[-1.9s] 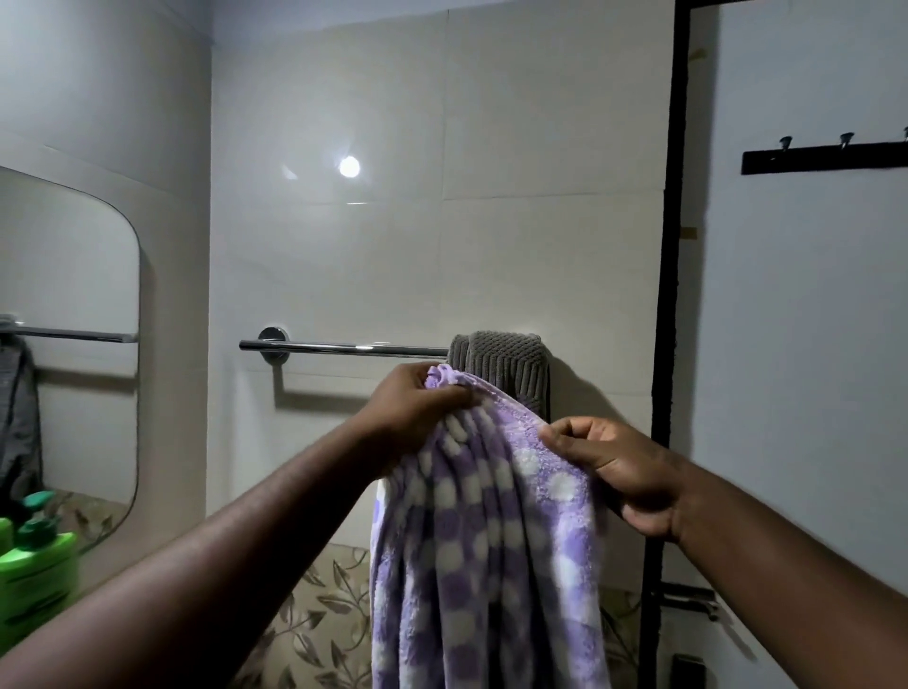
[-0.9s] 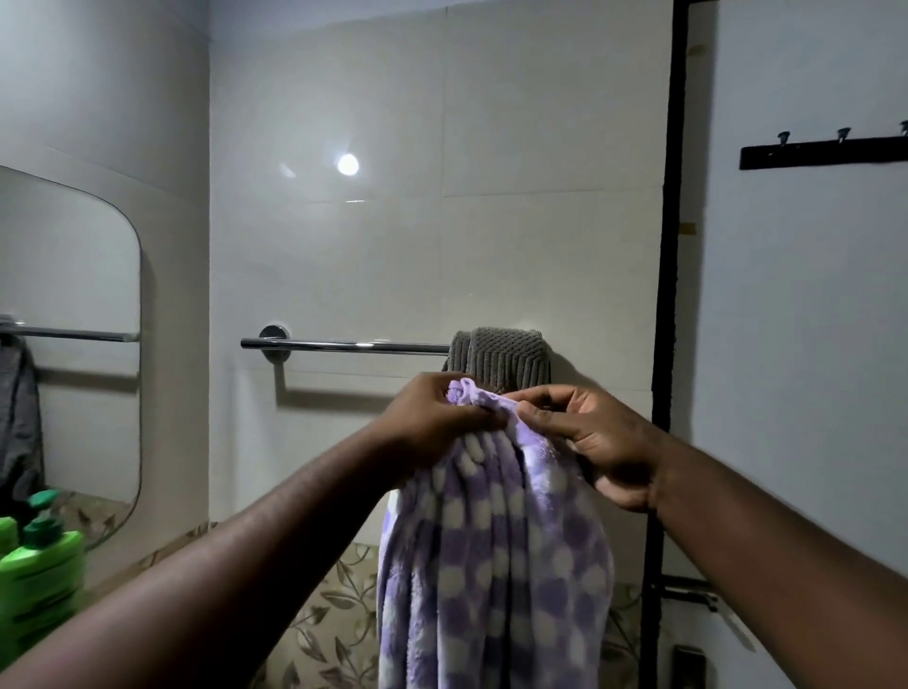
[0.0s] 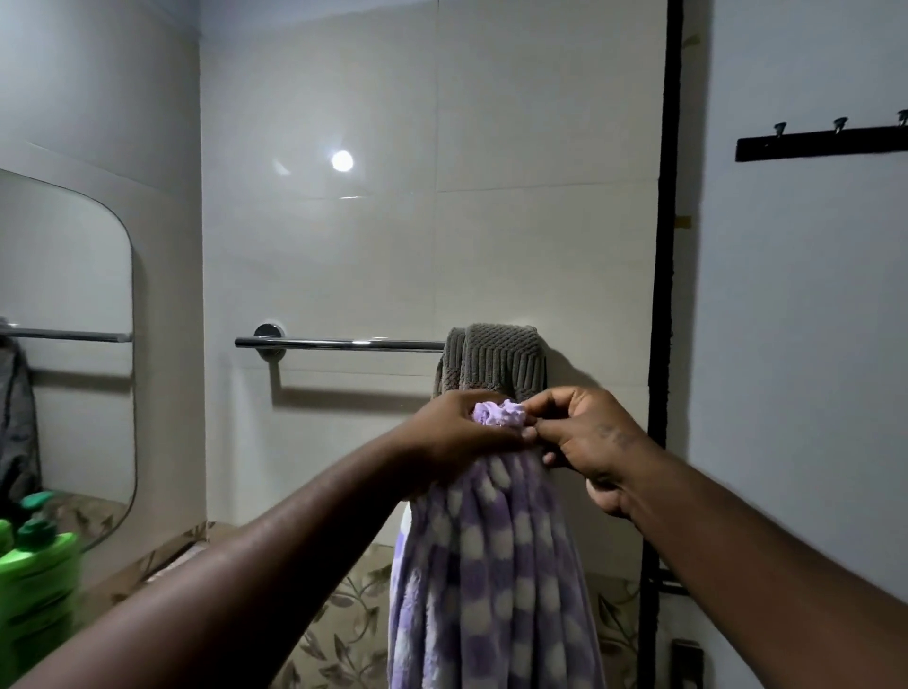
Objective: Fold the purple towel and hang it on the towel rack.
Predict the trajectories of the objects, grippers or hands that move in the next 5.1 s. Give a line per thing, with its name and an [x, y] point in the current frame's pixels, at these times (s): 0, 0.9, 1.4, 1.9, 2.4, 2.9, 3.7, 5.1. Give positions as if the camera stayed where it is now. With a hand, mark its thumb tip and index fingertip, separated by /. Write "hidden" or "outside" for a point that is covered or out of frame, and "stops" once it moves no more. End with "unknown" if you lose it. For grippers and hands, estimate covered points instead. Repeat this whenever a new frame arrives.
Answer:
purple polka-dot towel: [490, 568] [494, 585] [537, 590] [515, 577] [529, 580] [552, 573] [615, 549] [591, 539]
left hand: [530, 439]/[520, 432] [477, 486]/[436, 467] [484, 392]/[466, 426] [511, 422]/[518, 395] [513, 423]/[505, 402] [539, 426]/[552, 413] [592, 387]/[566, 359] [568, 399]/[567, 392]
right hand: [519, 431]/[518, 419] [549, 392]/[557, 399] [561, 387]/[570, 391] [527, 416]/[527, 422] [511, 437]/[516, 410] [556, 413]/[547, 410] [580, 342]/[557, 360] [598, 331]/[579, 344]

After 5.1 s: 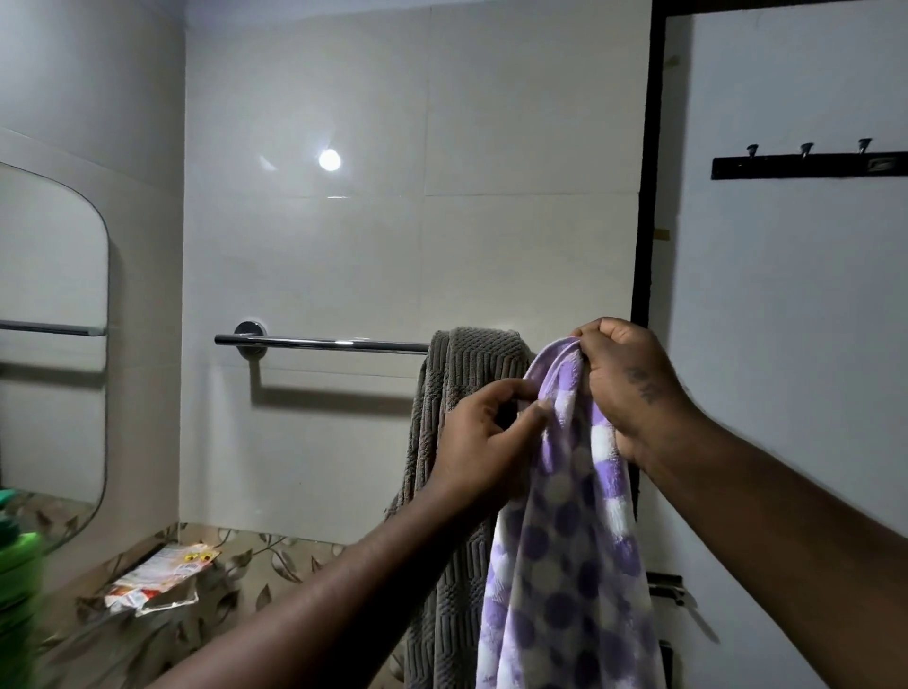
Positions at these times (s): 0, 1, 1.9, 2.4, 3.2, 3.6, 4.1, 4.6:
purple polka-dot towel: [567, 540] [554, 559] [583, 544] [583, 543] [611, 536] [605, 547] [574, 543] [586, 553]
left hand: [549, 404]/[548, 397] [550, 420]/[508, 434] [547, 458]/[533, 453] [532, 494]/[516, 472] [561, 481]/[578, 486] [564, 487]/[544, 494] [550, 418]/[566, 434] [519, 523]/[540, 534]
right hand: [579, 338]/[560, 350] [524, 407]/[538, 427] [526, 354]/[528, 378] [565, 353]/[567, 372] [582, 339]/[583, 357] [578, 345]/[582, 367] [556, 358]/[554, 377] [578, 373]/[586, 389]

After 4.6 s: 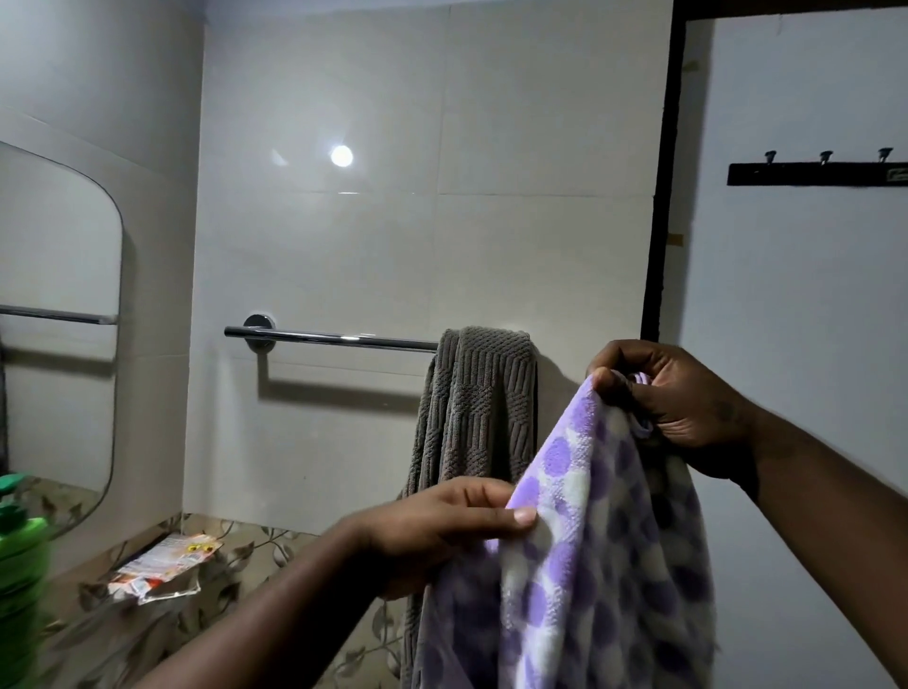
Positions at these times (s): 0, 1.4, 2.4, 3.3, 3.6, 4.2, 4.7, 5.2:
purple polka-dot towel: [596, 554] [555, 558] [506, 574] [521, 558] [527, 554] [519, 553] [515, 561] [535, 578]
left hand: [529, 522]/[549, 534] [508, 510]/[467, 546] [490, 427]/[483, 491] [427, 523]/[433, 468] [401, 504]/[473, 444] [404, 464]/[383, 474] [390, 454]/[388, 452] [419, 453]/[400, 454]
right hand: [592, 374]/[600, 391] [580, 374]/[578, 386] [508, 466]/[474, 437] [574, 415]/[557, 409] [597, 418]/[580, 415] [596, 438]/[577, 427] [589, 458]/[570, 448] [585, 393]/[610, 399]

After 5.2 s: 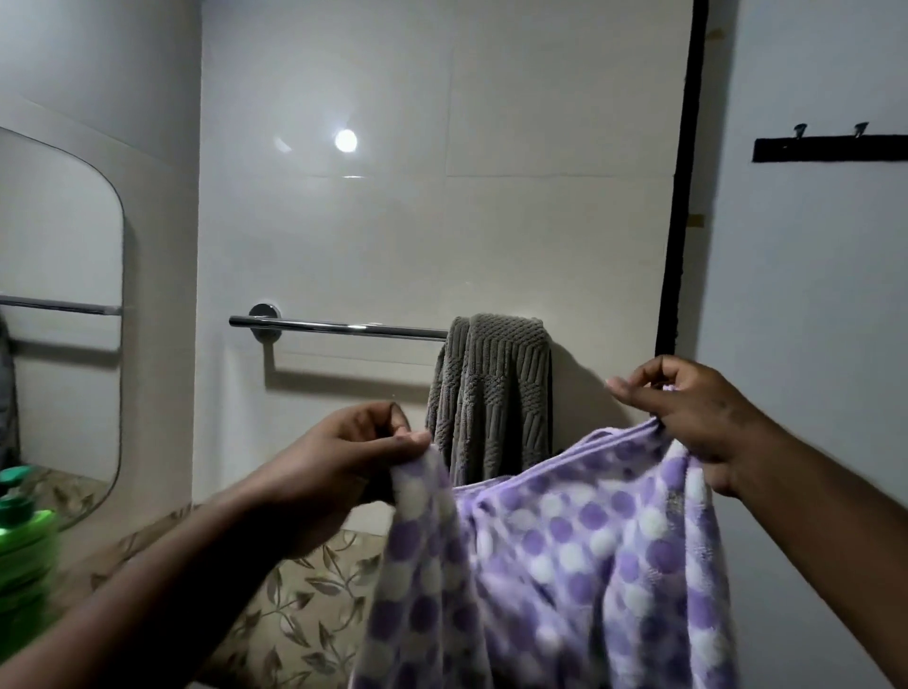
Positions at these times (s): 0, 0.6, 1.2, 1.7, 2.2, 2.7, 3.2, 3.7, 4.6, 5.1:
purple polka-dot towel: [553, 575] [544, 571] [539, 594] [542, 593] [550, 585] [575, 559] [612, 539] [634, 536] [622, 516] [545, 522]
left hand: [430, 445]/[410, 446] [526, 460]/[526, 456] [542, 452]/[535, 433] [546, 451]/[548, 427] [550, 466]/[554, 436] [518, 440]/[548, 409] [587, 487]/[536, 519] [538, 616]/[528, 578] [502, 520]/[501, 478] [460, 380]/[406, 402]
right hand: [604, 381]/[630, 388] [555, 435]/[553, 417] [547, 447]/[555, 440] [554, 448]/[565, 447] [560, 465]/[567, 449] [616, 405]/[626, 391] [648, 341]/[661, 326] [680, 328]/[699, 315] [717, 331]/[741, 316] [707, 384]/[727, 367]

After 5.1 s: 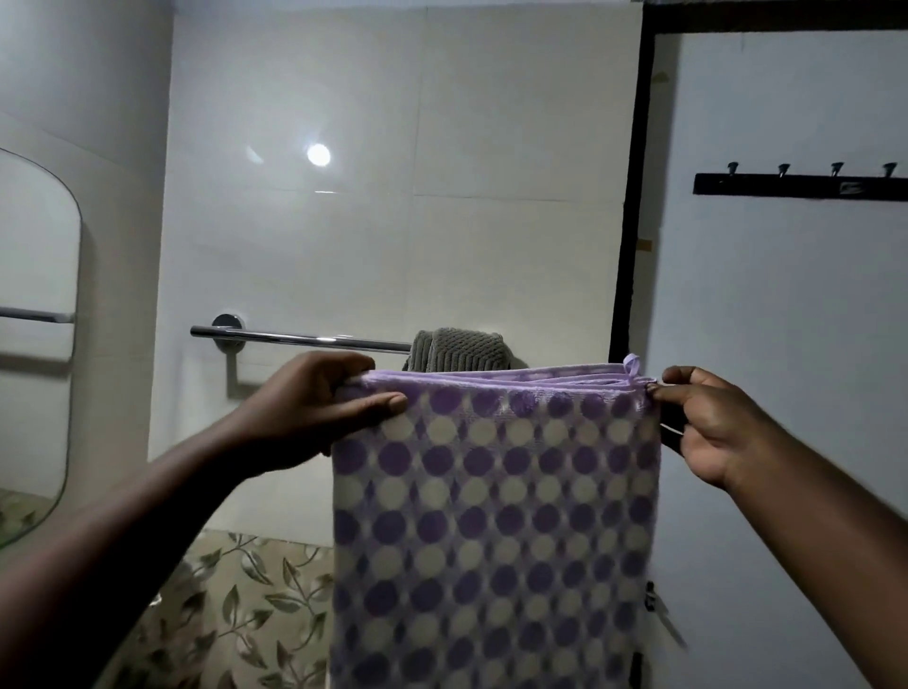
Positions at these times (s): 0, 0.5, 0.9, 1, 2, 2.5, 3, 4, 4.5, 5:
purple polka-dot towel: [494, 526] [471, 527] [515, 560] [517, 561] [477, 583] [340, 468] [268, 419] hidden hidden [260, 456]
left hand: [413, 391]/[363, 412] [428, 375]/[432, 404] [508, 390]/[501, 424] [516, 388]/[511, 424] [508, 432]/[461, 381] [397, 354]/[401, 320] [291, 261]/[288, 264] unknown
right hand: [646, 396]/[662, 380] [566, 401]/[555, 388] [513, 400]/[499, 380] [512, 412]/[507, 379] [509, 376]/[500, 356] [360, 465]/[393, 411] [308, 290]/[332, 297] unknown

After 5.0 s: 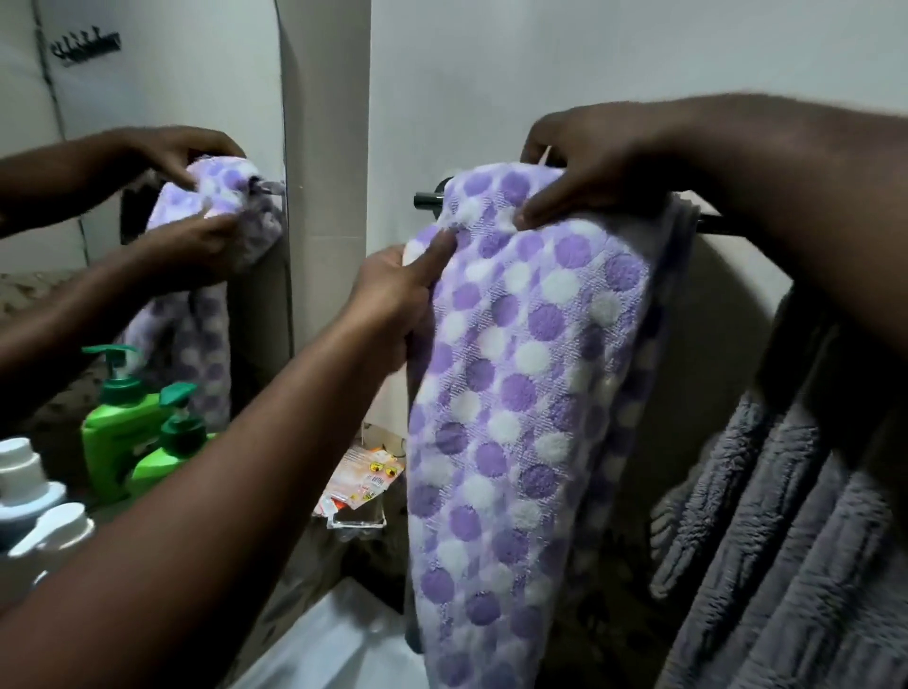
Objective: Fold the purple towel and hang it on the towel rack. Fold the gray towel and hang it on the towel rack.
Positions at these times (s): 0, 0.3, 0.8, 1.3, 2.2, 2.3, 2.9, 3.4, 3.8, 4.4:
purple polka-dot towel: [518, 398] [511, 388] [522, 399] [516, 408] [538, 367] [543, 371] [626, 477] stops
gray textured towel: [802, 511] [802, 511] [802, 511] [802, 511] [802, 511] [802, 511] [802, 511] [889, 618] outside outside
left hand: [461, 229]/[456, 265] [444, 211]/[417, 250] [423, 241]/[437, 262] [490, 163]/[488, 216] [469, 373]/[481, 345] [473, 370]/[480, 351] [799, 481]/[752, 373] outside outside outside
right hand: [515, 225]/[529, 185] [496, 221]/[479, 176] [518, 299]/[493, 224] [521, 221]/[568, 192] [505, 412]/[488, 362] [512, 445]/[499, 399] [826, 496]/[803, 421] outside outside outside

